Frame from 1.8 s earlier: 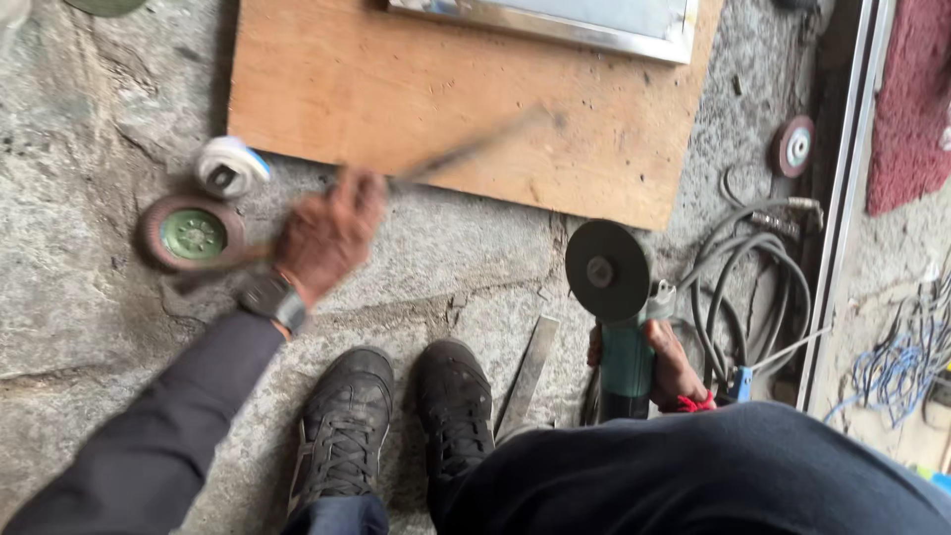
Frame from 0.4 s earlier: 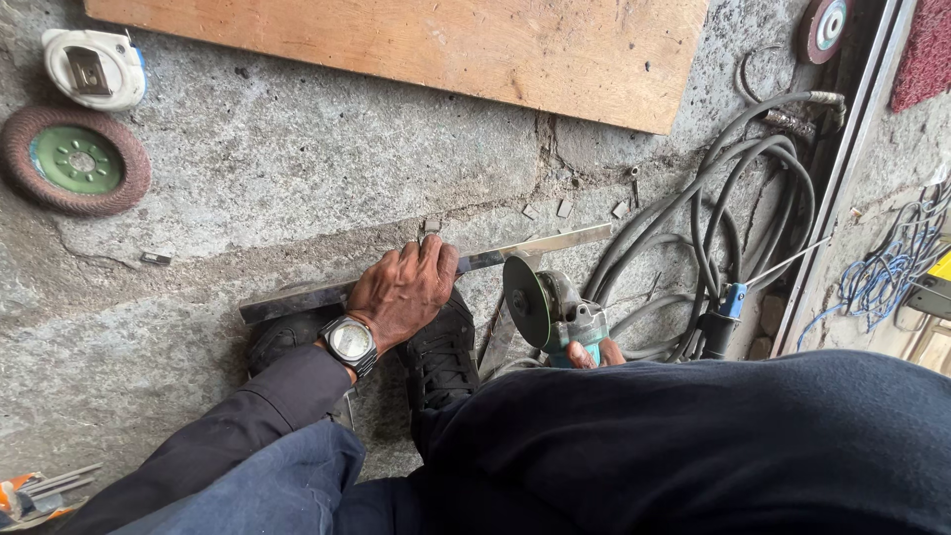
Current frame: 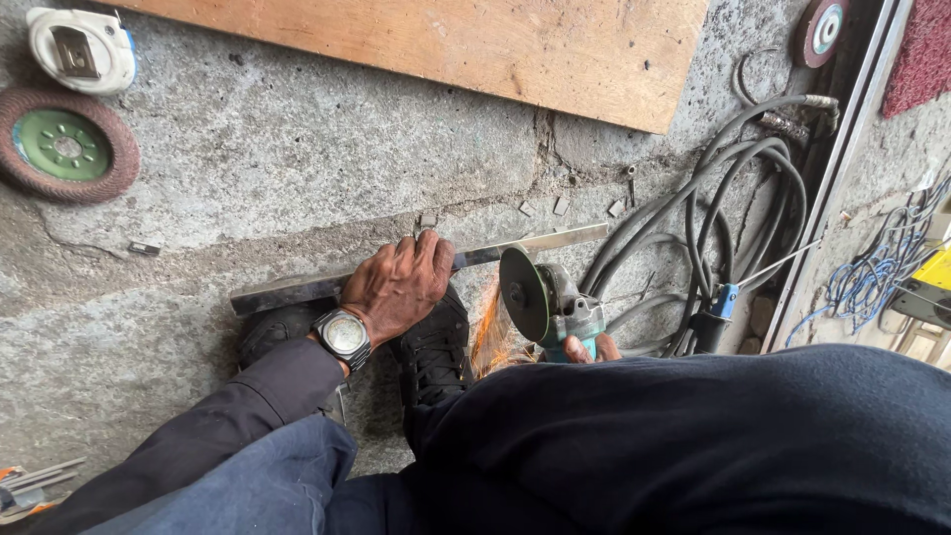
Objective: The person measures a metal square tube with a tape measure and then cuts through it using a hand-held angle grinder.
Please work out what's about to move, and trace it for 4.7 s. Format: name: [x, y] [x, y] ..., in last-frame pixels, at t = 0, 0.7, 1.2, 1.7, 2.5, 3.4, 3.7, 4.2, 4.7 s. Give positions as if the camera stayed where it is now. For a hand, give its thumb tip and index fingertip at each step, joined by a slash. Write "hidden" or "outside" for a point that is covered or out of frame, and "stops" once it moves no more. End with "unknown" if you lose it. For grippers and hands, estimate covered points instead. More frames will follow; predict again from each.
teal angle grinder: [557, 312] [557, 305] [558, 300] [556, 295] [555, 290] [554, 284] [553, 288] [555, 282] [629, 250]
shorter square metal tube: [423, 267] [416, 263] [415, 259] [414, 258] [418, 255] [421, 250] [417, 248] [386, 255] outside
left hand: [434, 252]/[432, 243] [433, 253]/[426, 246] [434, 251]/[428, 241] [436, 250]/[427, 243] [433, 252]/[428, 243] [435, 252]/[431, 241] [433, 249]/[431, 241] [433, 256]/[432, 240] outside
right hand: [558, 323]/[573, 339] [561, 322]/[568, 328] [567, 324]/[564, 322] [565, 320]/[567, 325] [558, 311]/[561, 323] [555, 306]/[558, 314] [554, 308]/[558, 318] [551, 338]/[556, 307] [679, 248]/[603, 244]

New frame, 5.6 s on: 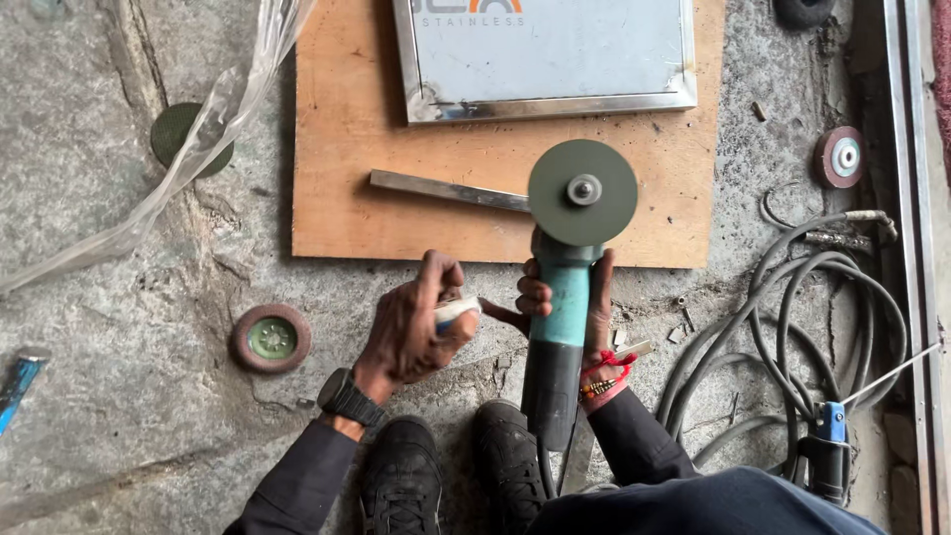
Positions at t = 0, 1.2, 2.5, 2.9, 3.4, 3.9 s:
teal angle grinder: [566, 282] [660, 243] [560, 291] stops
white tape measure: [453, 312] [340, 163] [390, 204] stops
left hand: [472, 318]/[452, 286] [379, 167]/[371, 160] [409, 203]/[403, 200] stops
right hand: [624, 241]/[529, 262] [721, 218]/[645, 200] [567, 277]/[535, 271] [555, 275]/[528, 274] stops

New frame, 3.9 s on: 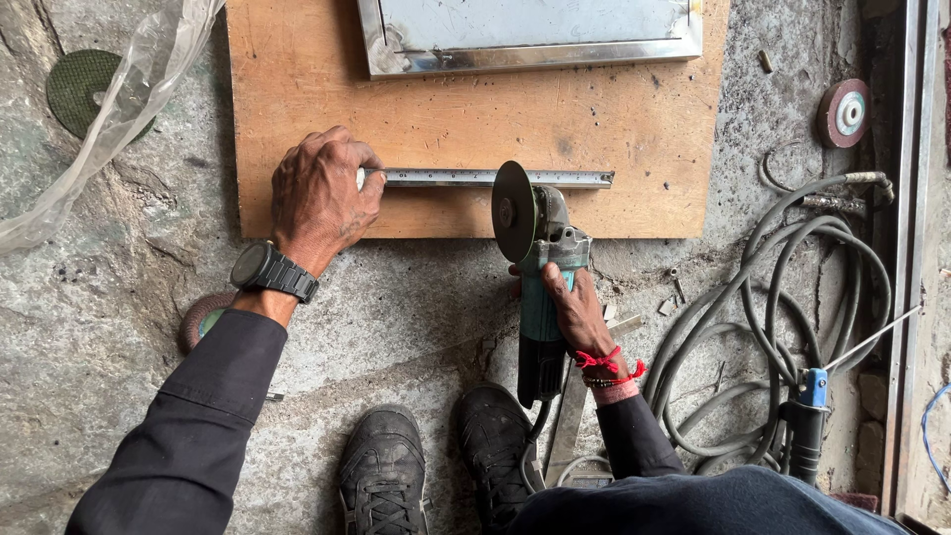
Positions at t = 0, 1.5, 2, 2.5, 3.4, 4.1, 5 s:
teal angle grinder: [545, 272] [712, 325] [683, 433] [639, 447] [638, 442] [638, 435] [634, 423]
white tape measure: [358, 178] [292, 154] stops
shorter square metal tube: [484, 181] [498, 185] [568, 373] [561, 384] [557, 385] stops
left hand: [379, 177]/[373, 176] [451, 175]/[452, 155] [531, 389]/[521, 372] [519, 394]/[529, 372] [523, 388]/[527, 371] stops
right hand: [543, 255]/[511, 258] [760, 312]/[689, 303] [710, 450]/[704, 445] [652, 464]/[667, 459] [642, 467]/[663, 457] [646, 458]/[671, 456] [638, 450]/[653, 456]

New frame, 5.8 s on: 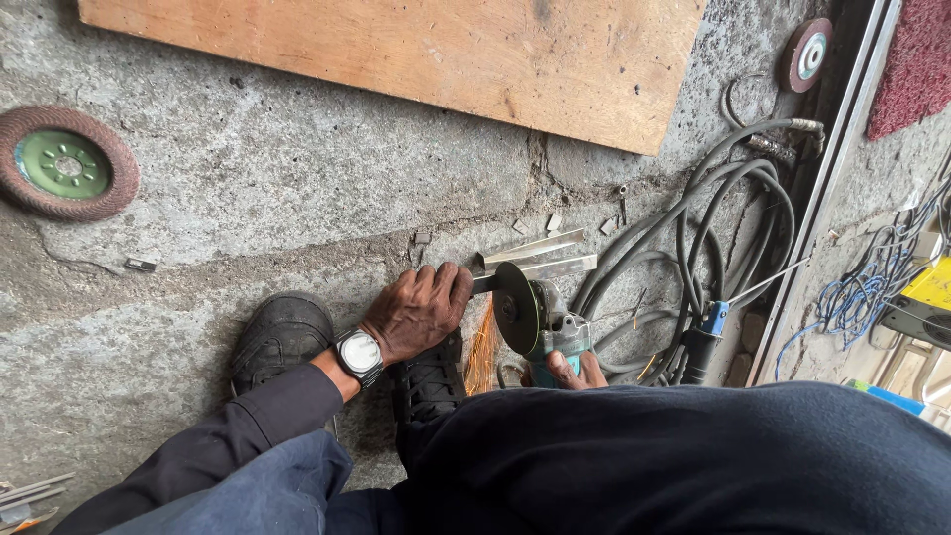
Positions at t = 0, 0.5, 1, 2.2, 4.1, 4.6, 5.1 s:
teal angle grinder: [550, 330] [549, 324] [546, 326] [540, 317] hidden [640, 235] [644, 238]
shorter square metal tube: [481, 284] [480, 285] [478, 284] [458, 287] hidden hidden hidden
long square metal tube: hidden hidden hidden hidden hidden outside [193, 27]

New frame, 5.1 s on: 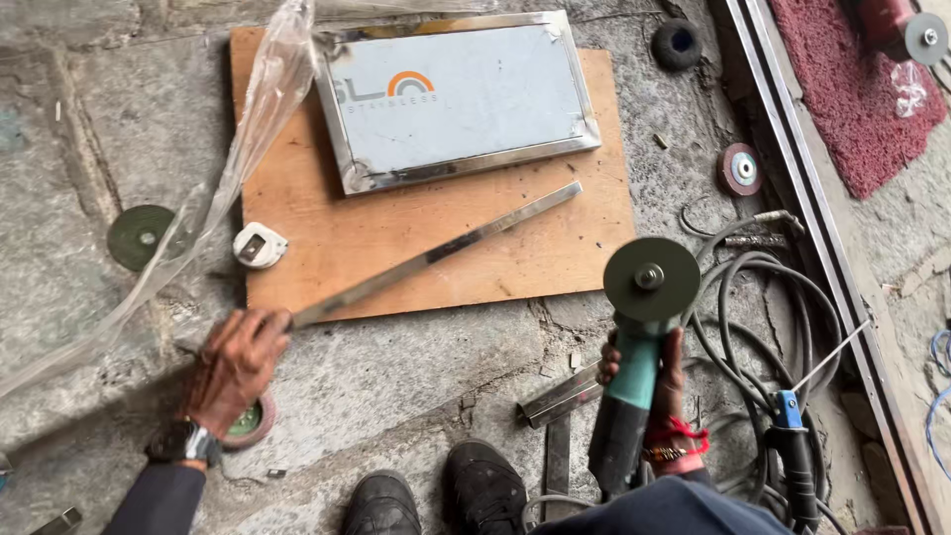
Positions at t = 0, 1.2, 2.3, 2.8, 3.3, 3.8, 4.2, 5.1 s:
teal angle grinder: [636, 357] [567, 296] [608, 295] [555, 303] [555, 286] [547, 283] [558, 283] [546, 279]
white tape measure: [259, 245] [258, 359] [281, 341] [314, 333] [308, 341] [311, 340] [299, 349] [299, 352]
long square metal tube: [297, 320] [320, 316] stops
left hand: [295, 323]/[292, 296] [299, 357]/[303, 345] [314, 330]/[305, 328] [343, 318]/[330, 323] [337, 320]/[317, 325] [337, 319]/[314, 325] [323, 329]/[304, 335] [324, 327]/[304, 335]
right hand: [687, 325]/[610, 328] [607, 254]/[539, 271] [641, 272]/[592, 279] [569, 286]/[541, 296] [555, 270]/[536, 279] [547, 272]/[538, 272] [562, 276]/[560, 264] [541, 272]/[535, 271]

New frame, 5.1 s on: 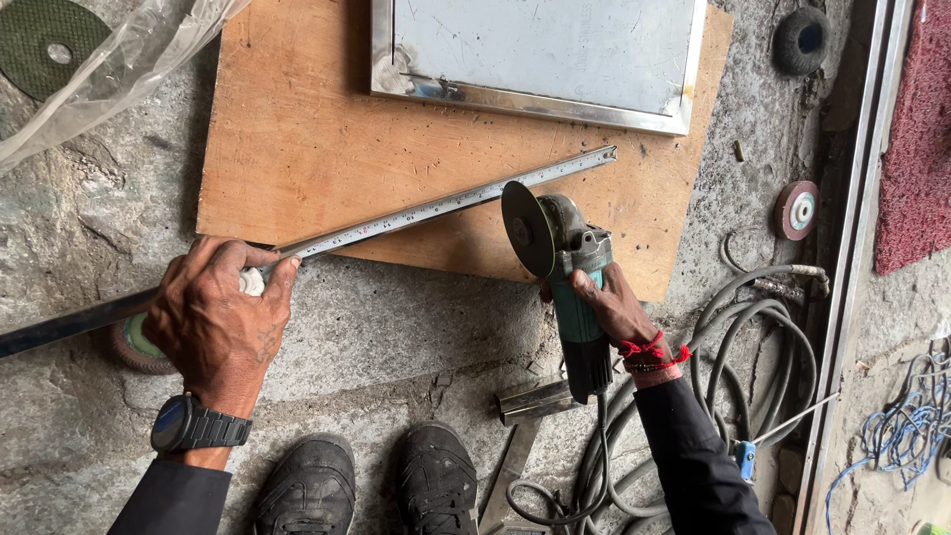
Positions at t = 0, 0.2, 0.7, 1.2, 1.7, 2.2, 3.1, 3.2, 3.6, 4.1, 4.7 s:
teal angle grinder: [572, 282] [571, 282] [571, 282] [572, 283] [613, 373] [635, 498] [589, 508] [589, 507] [589, 502] [592, 495] [593, 489]
white tape measure: [251, 281] [251, 281] [251, 281] [253, 280] [253, 239] [180, 208] stops
long square metal tube: [297, 254] [297, 254] [297, 254] [297, 254] [297, 254] [295, 370] [343, 458] stops
left hand: [293, 267]/[265, 272] [294, 265]/[264, 270] [294, 264]/[264, 269] [292, 263]/[265, 265] [300, 233]/[259, 215] [429, 341]/[418, 325] [438, 424]/[439, 414] [437, 424]/[435, 417] [435, 425]/[441, 412] [438, 421]/[430, 426] [435, 422]/[433, 417]
right hand: [575, 277]/[558, 264] [575, 277]/[559, 265] [576, 275]/[582, 264] [567, 271]/[567, 273] [647, 356]/[604, 331] [656, 531]/[641, 521] [589, 533]/[605, 534] [593, 533]/[604, 528] [592, 530]/[595, 524] [597, 527]/[609, 527] [603, 528]/[609, 518]

